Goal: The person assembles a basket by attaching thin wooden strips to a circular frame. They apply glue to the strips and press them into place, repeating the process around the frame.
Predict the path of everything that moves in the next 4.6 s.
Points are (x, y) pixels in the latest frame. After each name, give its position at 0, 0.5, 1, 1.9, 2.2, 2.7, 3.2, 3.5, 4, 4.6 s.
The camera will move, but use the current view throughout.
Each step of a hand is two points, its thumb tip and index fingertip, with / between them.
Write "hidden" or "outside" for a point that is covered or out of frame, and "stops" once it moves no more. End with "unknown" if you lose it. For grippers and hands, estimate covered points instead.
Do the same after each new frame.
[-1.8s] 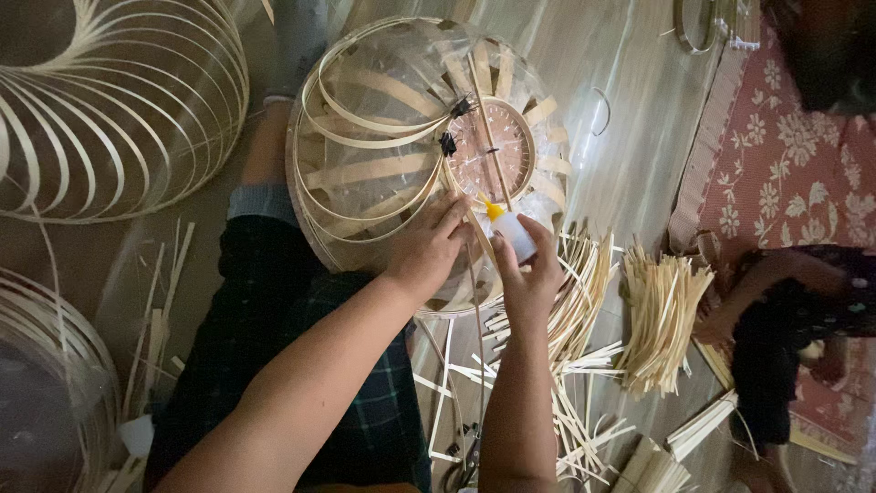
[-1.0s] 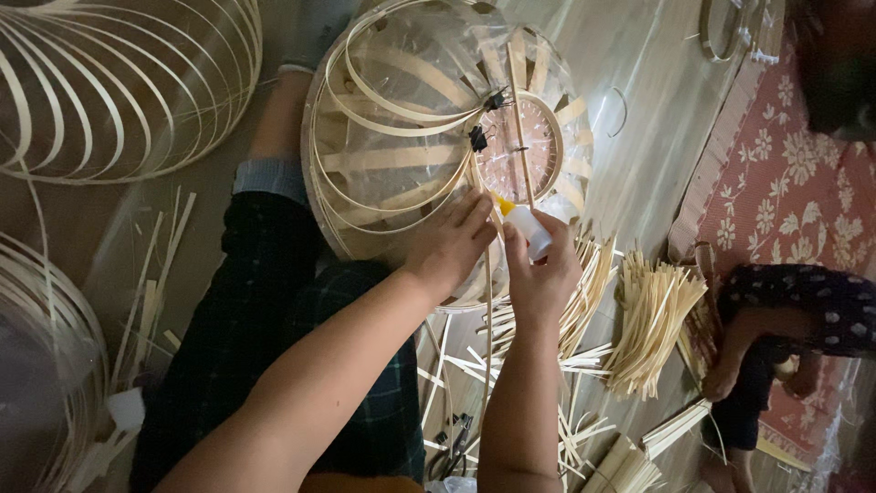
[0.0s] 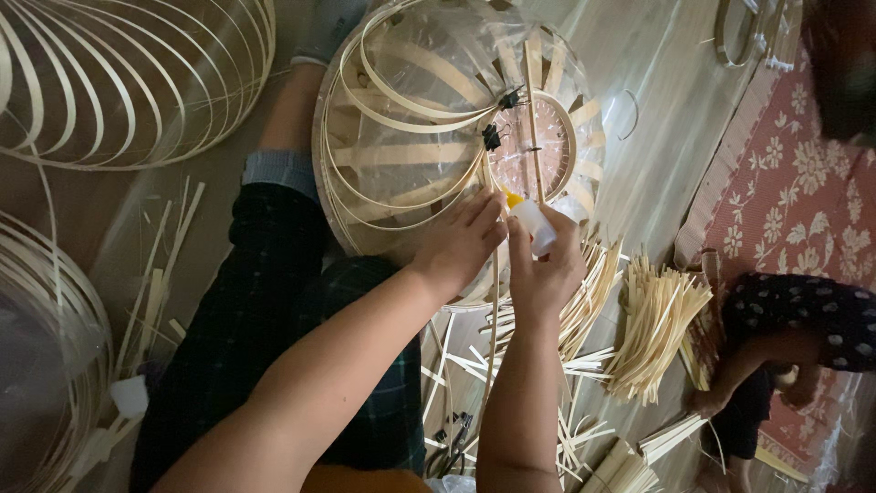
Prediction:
white glue bottle with yellow cap: (531, 223) (526, 214) (593, 186) (576, 156) stops
thin wooden strip: (495, 294) (496, 290) (496, 295) (497, 286) (495, 284) (495, 287) (496, 285) (496, 286) (498, 274) (492, 306)
thin wooden strip: (504, 218) (514, 240) (525, 264) (548, 316) (539, 318) (535, 318) (537, 316) (537, 316) (535, 298) (539, 294)
left hand: (492, 241)/(500, 221) (489, 241)/(504, 217) (486, 240)/(503, 221) (484, 249)/(499, 225) (486, 249)/(500, 226) (486, 249)/(500, 227) (488, 247)/(501, 225) (487, 246)/(501, 226) (485, 242)/(503, 220) (470, 256)/(492, 239)
right hand: (515, 219)/(542, 210) (511, 215)/(538, 205) (580, 192)/(586, 179) (527, 257)/(536, 246) (516, 253)/(523, 249) (516, 254)/(522, 249) (517, 253)/(523, 248) (517, 253)/(524, 250) (519, 250)/(525, 247) (472, 417)/(474, 418)

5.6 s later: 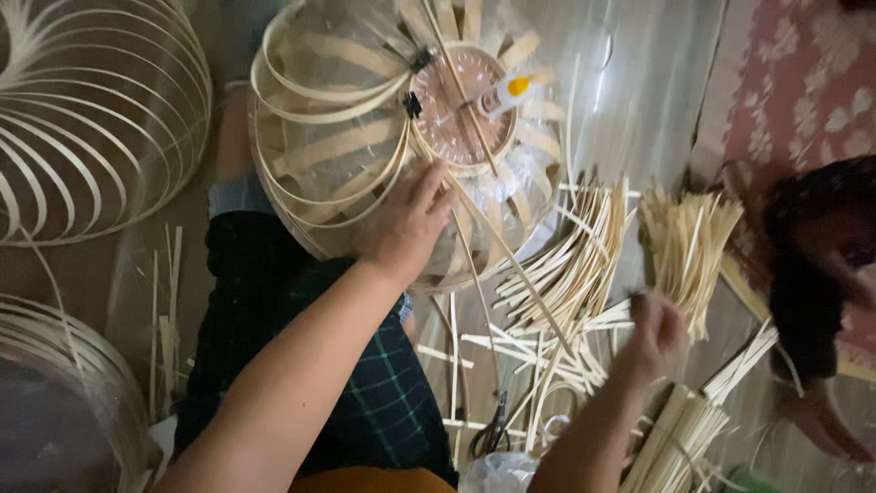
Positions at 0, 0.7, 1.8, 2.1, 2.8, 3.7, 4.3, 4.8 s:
black binder clip: (638, 299) (432, 145) (446, 129) stops
thin wooden strip: (472, 267) (438, 260) (429, 263) (425, 261) (429, 295) (508, 271) (456, 219) (442, 214)
thin wooden strip: (513, 260) (529, 245) hidden hidden (554, 213) stops
left hand: (440, 221)/(448, 196) (438, 213)/(447, 184) (449, 200)/(440, 161) (450, 203)/(450, 177) (447, 211)/(441, 205) (460, 236)/(486, 220) (328, 247)/(319, 221) (340, 232)/(326, 217)
right hand: (642, 299)/(643, 301) (441, 154)/(449, 134) (425, 142)/(432, 127) (433, 157)/(448, 124) (456, 304)/(434, 298) (437, 365)/(433, 343) (406, 260)/(411, 254) (384, 261)/(370, 248)

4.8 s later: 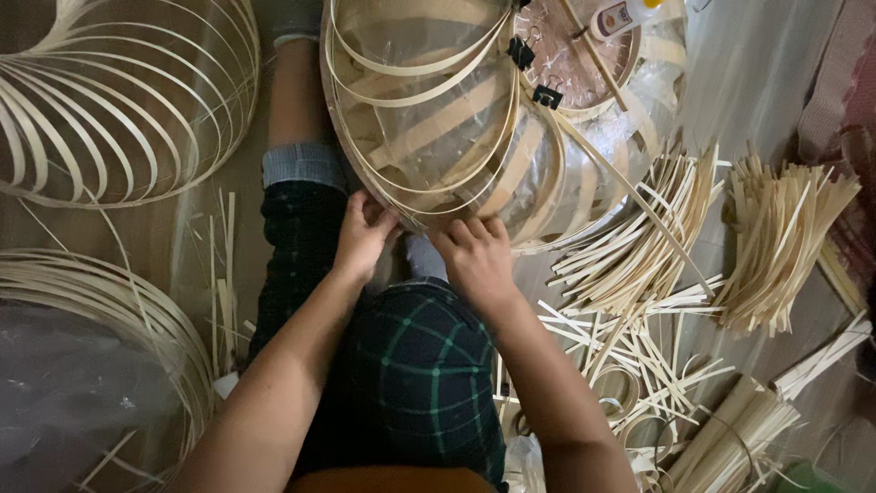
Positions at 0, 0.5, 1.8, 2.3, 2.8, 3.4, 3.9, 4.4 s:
thin wooden strip: (637, 199) (637, 199) (553, 227) (556, 219) (551, 225) (548, 215) (543, 220) (447, 220)
left hand: (395, 206)/(380, 187) (384, 225)/(372, 198) (398, 243)/(418, 221) (397, 243)/(420, 222) (396, 242)/(419, 220) (396, 246)/(417, 223) (395, 244)/(414, 222) (387, 252)/(402, 216)
right hand: (445, 245)/(430, 231) (572, 240)/(600, 211) (475, 258)/(470, 248) (468, 253)/(455, 239) (466, 252)/(451, 236) (459, 253)/(444, 231) (456, 253)/(441, 229) (491, 271)/(484, 253)

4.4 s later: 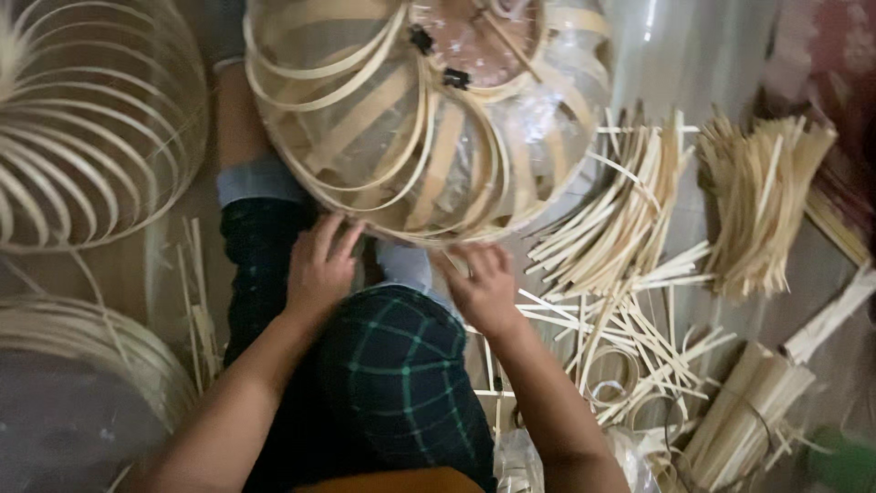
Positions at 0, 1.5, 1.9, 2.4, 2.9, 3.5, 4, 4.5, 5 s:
round plastic-covered basket frame: (427, 75) (455, 122) (439, 108) (429, 125) (439, 114) stops
pair of thin wooden strips: hidden hidden hidden hidden hidden (508, 323) (528, 305) (564, 325) (550, 278)
left hand: (351, 261)/(358, 224) (352, 248)/(313, 208) (358, 283)/(330, 240) (326, 259)/(296, 209) (340, 259)/(293, 212) (335, 253)/(292, 213) (304, 263)/(271, 233) (310, 260)/(295, 226) (519, 274)/(525, 225)
right hand: (451, 268)/(439, 251) (474, 279)/(453, 266) (515, 254)/(502, 249) (489, 288)/(486, 280) (546, 288)/(557, 289) (494, 349)/(496, 352) (514, 318)/(517, 319) (549, 337)/(550, 342) (549, 338)/(537, 332)

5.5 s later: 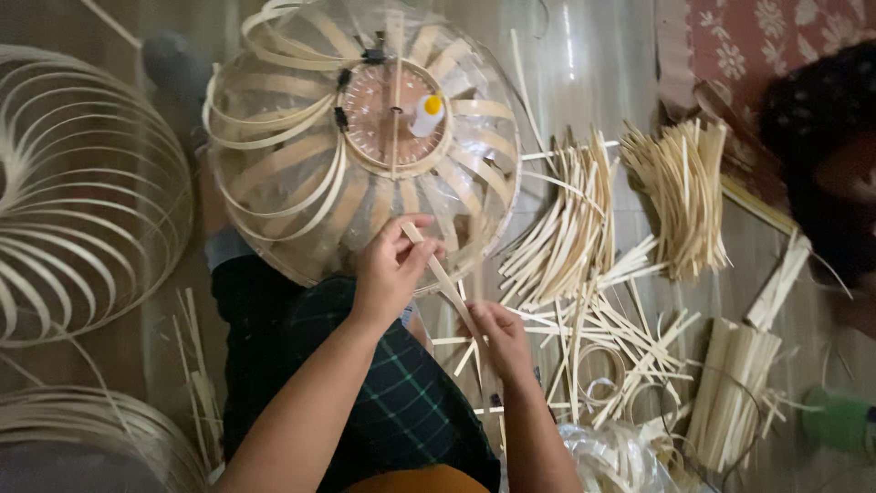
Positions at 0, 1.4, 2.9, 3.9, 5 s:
pair of thin wooden strips: (449, 288) (444, 266) (436, 249) stops
left hand: (430, 243)/(429, 225) (413, 235)/(408, 222) (397, 221)/(413, 188) (406, 221)/(416, 196) (402, 218)/(417, 196)
right hand: (480, 309)/(465, 309) (451, 282)/(442, 277) (433, 262)/(428, 243) (468, 243)/(466, 220) (437, 212)/(426, 187)

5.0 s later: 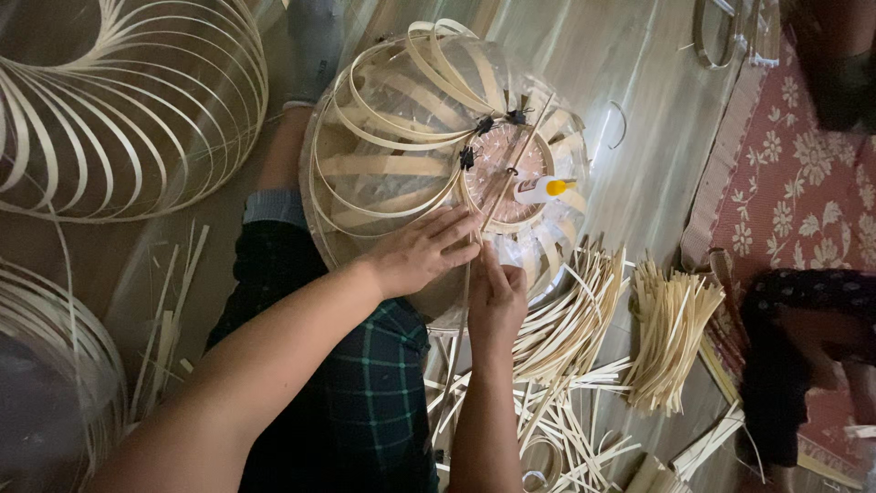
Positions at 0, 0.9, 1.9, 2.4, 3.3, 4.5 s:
white glue bottle with yellow cap: (541, 189) (544, 224) (501, 236) (499, 235) (494, 228) (561, 215)
left hand: (450, 259)/(474, 246) (448, 256)/(480, 246) (450, 262)/(474, 245) (452, 260)/(474, 245) (450, 264)/(470, 249) (447, 272)/(467, 263)
right hand: (484, 269)/(488, 243) (526, 219)/(533, 214) (489, 236)/(520, 222) (487, 235)/(517, 224) (481, 227)/(513, 214) (526, 211)/(567, 198)

